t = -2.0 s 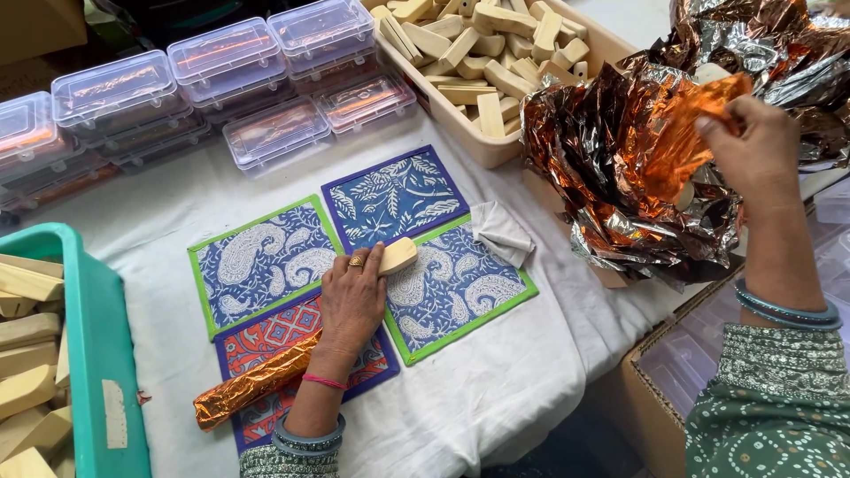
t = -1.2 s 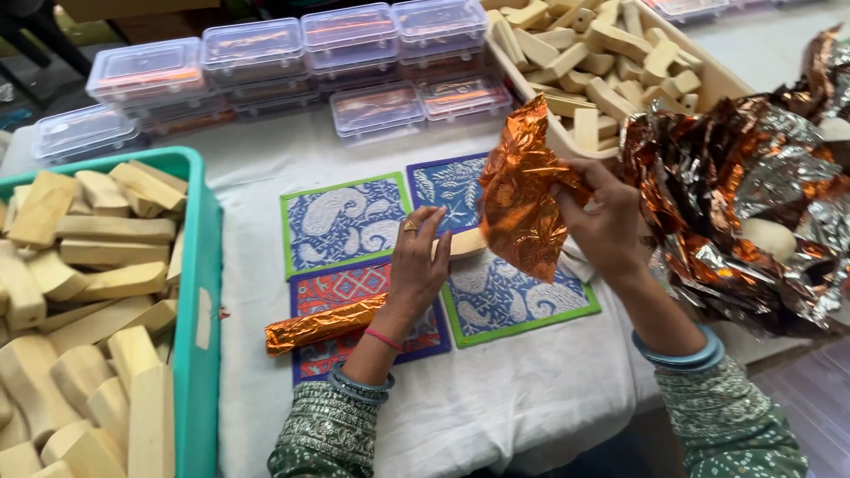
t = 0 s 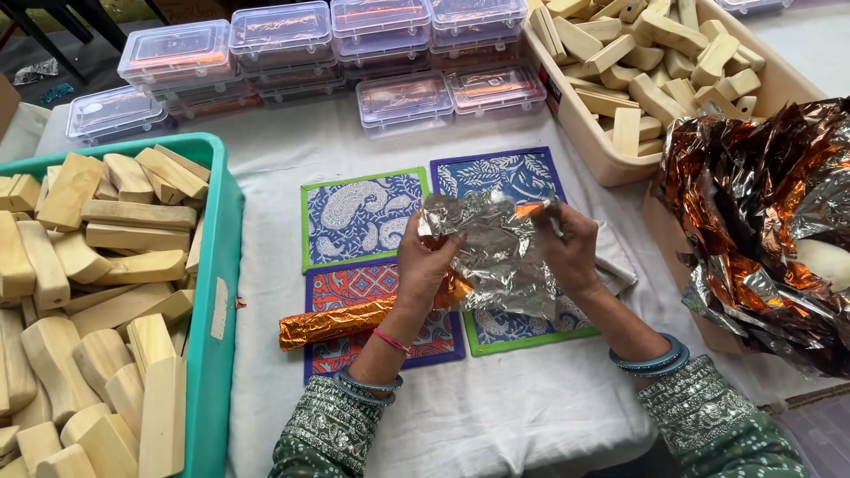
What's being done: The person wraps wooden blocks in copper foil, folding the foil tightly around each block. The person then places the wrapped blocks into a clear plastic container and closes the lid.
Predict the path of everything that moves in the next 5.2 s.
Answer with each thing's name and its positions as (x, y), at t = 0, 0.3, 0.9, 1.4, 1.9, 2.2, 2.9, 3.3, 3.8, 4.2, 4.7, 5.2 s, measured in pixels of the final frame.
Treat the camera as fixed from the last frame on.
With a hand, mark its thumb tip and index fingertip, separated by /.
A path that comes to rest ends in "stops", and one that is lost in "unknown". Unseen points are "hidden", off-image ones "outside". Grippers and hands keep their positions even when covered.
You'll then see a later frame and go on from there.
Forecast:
copper and silver foil sheet: (494, 250) (499, 240) (480, 277) (482, 265) (390, 217) (373, 242) (482, 256) (457, 271) (476, 264) (484, 269) (473, 251) (476, 254)
pale wooden block: hidden hidden hidden hidden (494, 246) (469, 242) (577, 121) (468, 217) (486, 216) (463, 232) (476, 188) (468, 212)
left hand: (464, 236)/(438, 208) (431, 230)/(428, 219) (439, 222)/(447, 214) (426, 204)/(431, 214) (312, 178)/(324, 187) (336, 175)/(343, 178) (460, 188)/(464, 192) (436, 196)/(441, 197) (461, 247)/(457, 215) (522, 298)/(498, 248) stops
right hand: (532, 211)/(531, 218) (557, 197)/(551, 214) (467, 209)/(476, 185) (520, 179)/(511, 197) (484, 259)/(466, 226) (485, 257)/(477, 233) (570, 143)/(576, 131) (476, 238)/(481, 217) (503, 234)/(504, 216) (476, 241)/(473, 214) (482, 207)/(484, 180) (473, 228)/(475, 202)

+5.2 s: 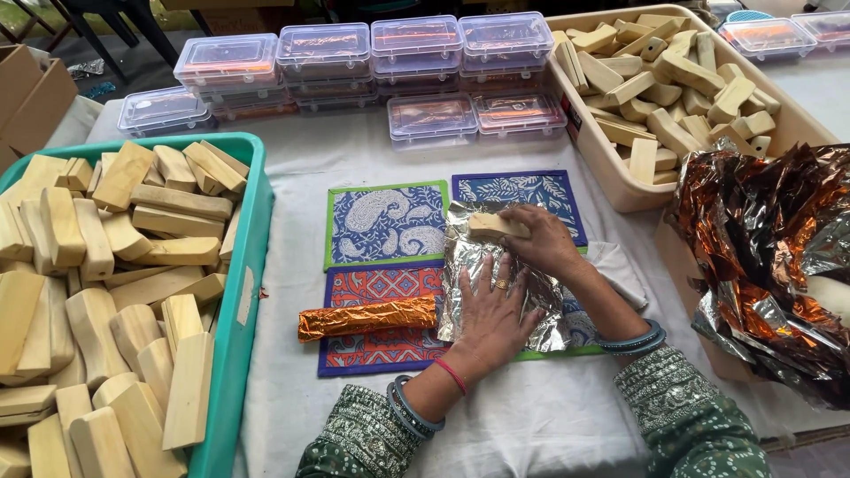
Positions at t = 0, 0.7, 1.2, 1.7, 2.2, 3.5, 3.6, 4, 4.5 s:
copper and silver foil sheet: (502, 266) (503, 263) (509, 285) (508, 283) (504, 283) (509, 280) (510, 279) (510, 278) (501, 278)
pale wooden block: (495, 226) (502, 229) (509, 231) (504, 230) (505, 235) (510, 238) (511, 238) (508, 238) hidden
left hand: (542, 311)/(524, 267) (541, 310)/(525, 266) (490, 243)/(489, 215) (481, 242)/(477, 214) (483, 240)/(485, 222) (478, 238)/(483, 226) (479, 238)/(483, 227) (477, 238)/(482, 226) (481, 223)/(468, 224)
right hand: (499, 242)/(503, 217) (517, 206)/(519, 190) (521, 217)/(521, 214) (523, 220)/(523, 219) (526, 229)/(522, 226) (536, 231)/(539, 229) (527, 215)/(531, 215) (519, 234)/(525, 224) (517, 238)/(522, 222)

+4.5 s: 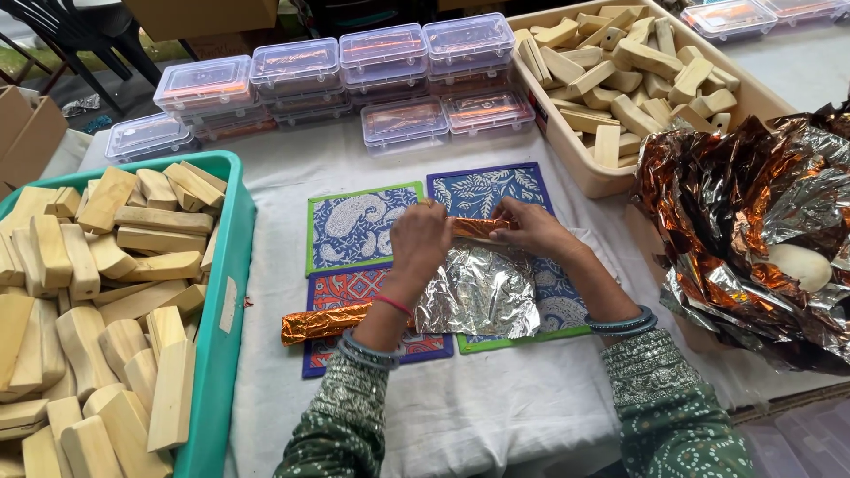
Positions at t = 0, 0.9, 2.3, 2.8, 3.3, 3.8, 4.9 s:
copper and silver foil sheet: (478, 275) (477, 270) (482, 268) (484, 267) (479, 259) stops
left hand: (454, 223)/(442, 224) (457, 242)/(451, 225) (449, 244)/(453, 243) (477, 285)/(472, 242) (498, 291)/(477, 256) (495, 303)/(480, 270) (495, 302)/(482, 268)
right hand: (490, 234)/(495, 219) (499, 243)/(497, 224) (483, 256)/(489, 240) (483, 246)/(481, 225) (485, 245)/(482, 224) (490, 244)/(483, 216) (484, 240)/(481, 224)

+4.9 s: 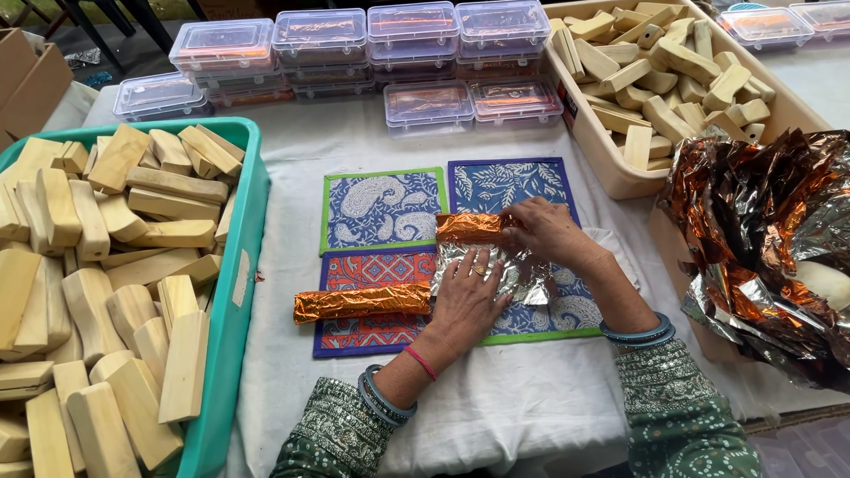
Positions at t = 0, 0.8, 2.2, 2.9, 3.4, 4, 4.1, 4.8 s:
left hand: (511, 296)/(499, 261) (511, 299)/(502, 264) (509, 294)/(490, 283) (468, 246)/(472, 232) (472, 255)/(476, 243) (414, 233)/(410, 236) (405, 234)/(400, 232) (469, 255)/(476, 249)
right hand: (505, 233)/(501, 216) (507, 234)/(501, 214) (498, 238)/(493, 218) (497, 256)/(500, 235) (565, 241)/(560, 225) (513, 253)/(509, 235) (513, 253)/(509, 235) (515, 271)/(512, 256)

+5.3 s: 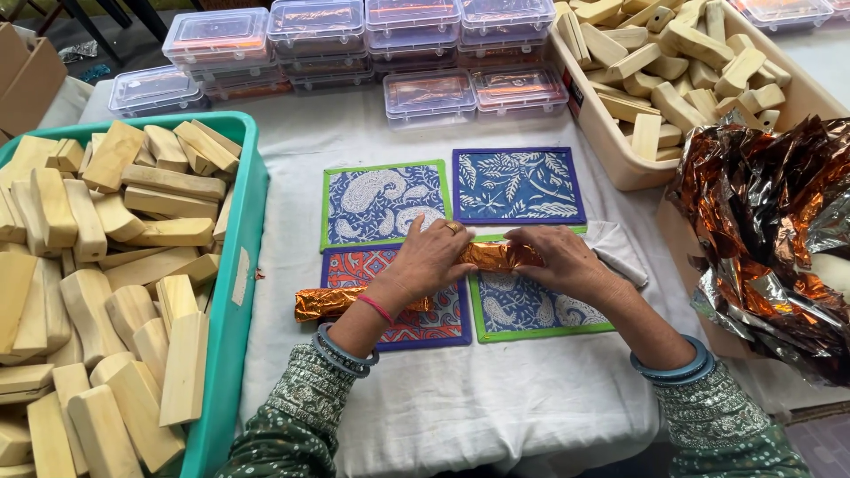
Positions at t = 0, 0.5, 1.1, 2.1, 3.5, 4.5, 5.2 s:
copper and silver foil sheet: (491, 255) (495, 261) (386, 242) (373, 259) stops
left hand: (478, 272)/(473, 228) (471, 273)/(476, 235) (352, 247)/(338, 223) (414, 264)/(399, 238) (402, 276)/(391, 243) (519, 231)/(517, 198) (516, 230)/(509, 201)
right hand: (515, 270)/(510, 240) (516, 272)/(506, 247) (420, 242)/(422, 224) (502, 151)/(510, 138) (466, 167)/(480, 147) outside outside

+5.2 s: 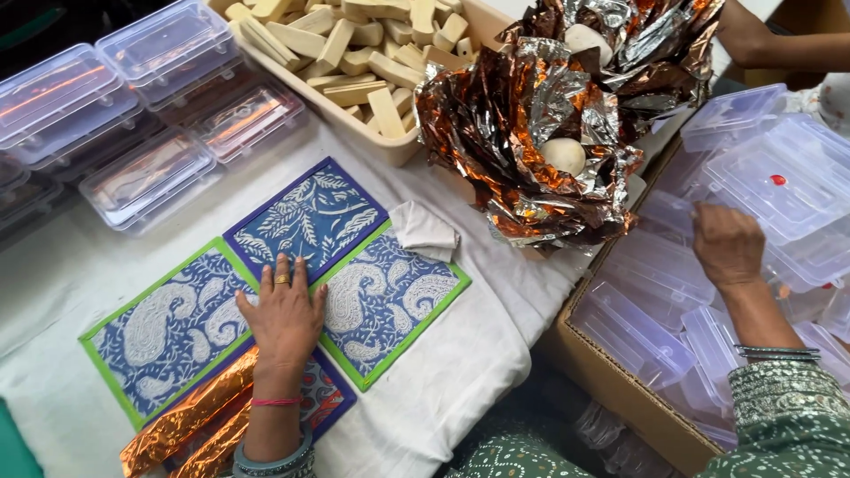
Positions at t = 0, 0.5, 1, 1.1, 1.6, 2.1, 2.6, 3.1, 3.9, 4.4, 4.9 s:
small white cloth: (425, 230) (425, 230) (425, 230) (425, 230) (425, 230) (425, 230) (364, 197) (189, 223) (261, 263) (246, 310) (263, 271)
clear plastic hinged container: (672, 220) (508, 249) (252, 294) (252, 294) (288, 272) (270, 272) (263, 276) (249, 280) (247, 276) (222, 268) (214, 275)
left hand: (321, 285)/(298, 259) (308, 282)/(282, 260) (274, 314)/(189, 268) (275, 313)/(192, 267) (267, 361)/(194, 268) (196, 296)/(230, 281) (182, 303)/(218, 292) (198, 307)/(219, 291) (177, 316)/(208, 295) (169, 327)/(194, 299) (161, 329)/(187, 300)

